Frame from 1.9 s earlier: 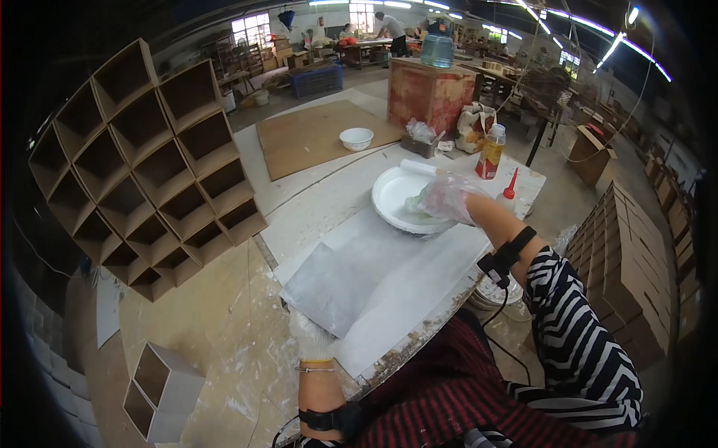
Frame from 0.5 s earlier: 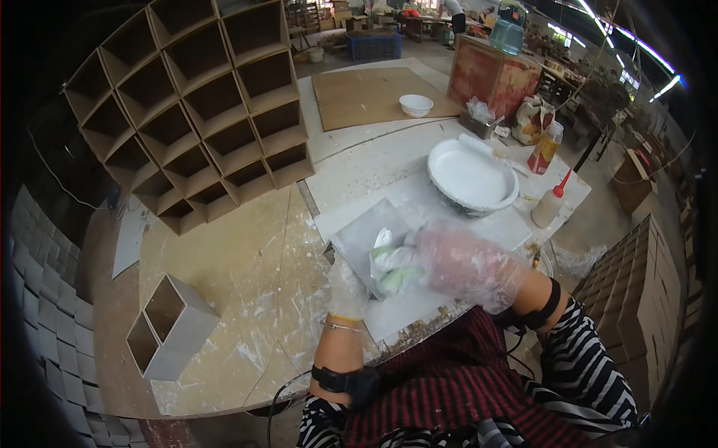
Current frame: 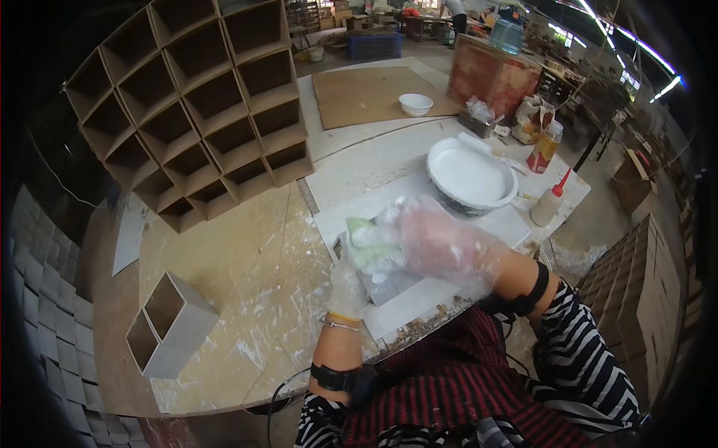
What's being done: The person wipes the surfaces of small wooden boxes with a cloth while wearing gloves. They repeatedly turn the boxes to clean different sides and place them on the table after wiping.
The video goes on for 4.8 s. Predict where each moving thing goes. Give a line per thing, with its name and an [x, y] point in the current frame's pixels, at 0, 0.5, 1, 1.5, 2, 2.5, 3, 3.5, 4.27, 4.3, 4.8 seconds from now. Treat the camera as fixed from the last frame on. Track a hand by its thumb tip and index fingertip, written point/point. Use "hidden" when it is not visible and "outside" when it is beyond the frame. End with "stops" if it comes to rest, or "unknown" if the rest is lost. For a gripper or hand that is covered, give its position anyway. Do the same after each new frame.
small white-painted wooden box: [385, 276] [389, 271] [375, 250] [377, 250] [385, 276] [377, 251] [378, 248] [391, 270] [378, 253] [381, 253] [391, 270]
light green cloth: [366, 241] [372, 241] [399, 273] [384, 285] [369, 264] [397, 280] [376, 276] [405, 208] [414, 302] [416, 313] [393, 166]
left hand: [347, 238]/[369, 229] [351, 237]/[383, 228] [344, 245]/[370, 239] [348, 246]/[376, 239] [358, 249]/[379, 246] [355, 241]/[383, 232] [358, 243]/[387, 239] [353, 253]/[369, 246] [342, 240]/[365, 230] [342, 240]/[364, 230] [364, 260]/[369, 245]
right hand: [393, 268]/[374, 246] [389, 258]/[359, 236] [420, 279]/[395, 264] [400, 294]/[375, 278] [389, 270]/[366, 253] [417, 285]/[397, 274] [397, 292]/[367, 273] [413, 227]/[397, 212] [427, 312]/[405, 297] [433, 325]/[410, 312] [390, 186]/[375, 165]

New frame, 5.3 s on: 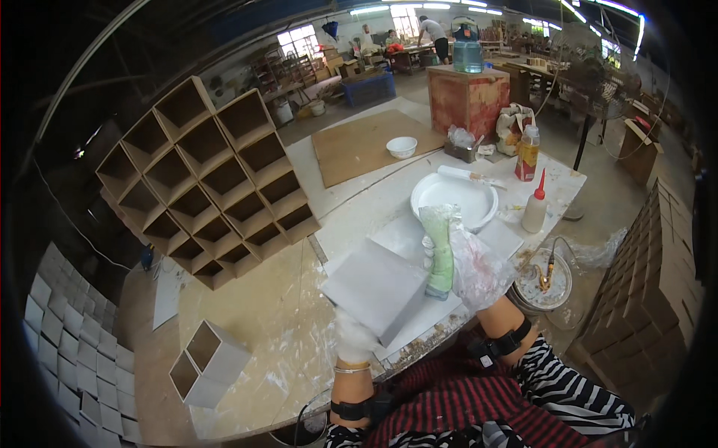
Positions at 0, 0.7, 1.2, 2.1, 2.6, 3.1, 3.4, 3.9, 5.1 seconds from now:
small white-painted wooden box: [375, 290] [390, 312] [366, 304] [367, 295] [362, 280] [366, 276] [381, 291] [387, 298] [327, 295]
light green cloth: [439, 253] [437, 265] [435, 263] [421, 264] [389, 298] [386, 312] [371, 209] [370, 197] [434, 276]
left hand: [359, 296]/[363, 278] [365, 315]/[366, 300] [347, 310]/[355, 301] [335, 294]/[351, 282] [350, 288]/[368, 272] [350, 298]/[364, 281] [346, 299]/[358, 285] [354, 301]/[364, 285] [351, 331]/[349, 316]
right hand: [457, 221]/[432, 229] [450, 249]/[429, 251] [446, 254]/[438, 232] [422, 261]/[412, 251] [401, 307]/[385, 284] [395, 318]/[374, 294] [371, 241]/[355, 221] [368, 209]/[358, 194] [445, 249]/[427, 258]

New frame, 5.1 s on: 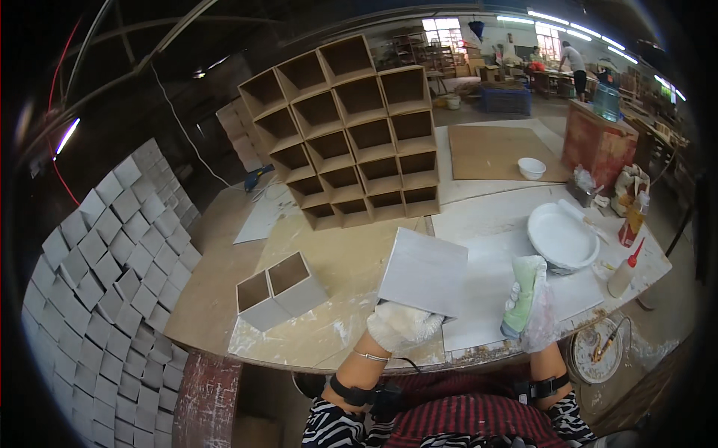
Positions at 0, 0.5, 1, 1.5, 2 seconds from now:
small white-painted wooden box: [424, 273] [459, 336] [416, 299] [332, 269] [340, 262]
light green cloth: [522, 295] [428, 294] [490, 269] [472, 303] [481, 300]
left hand: [440, 311]/[444, 296] [466, 341]/[464, 328] [412, 310]/[403, 310] [333, 237]/[331, 243] [289, 262]/[274, 271]
right hand: [541, 273]/[523, 276] [442, 311]/[432, 272] [490, 254]/[483, 243] [477, 283]/[471, 279] [493, 271]/[477, 275]

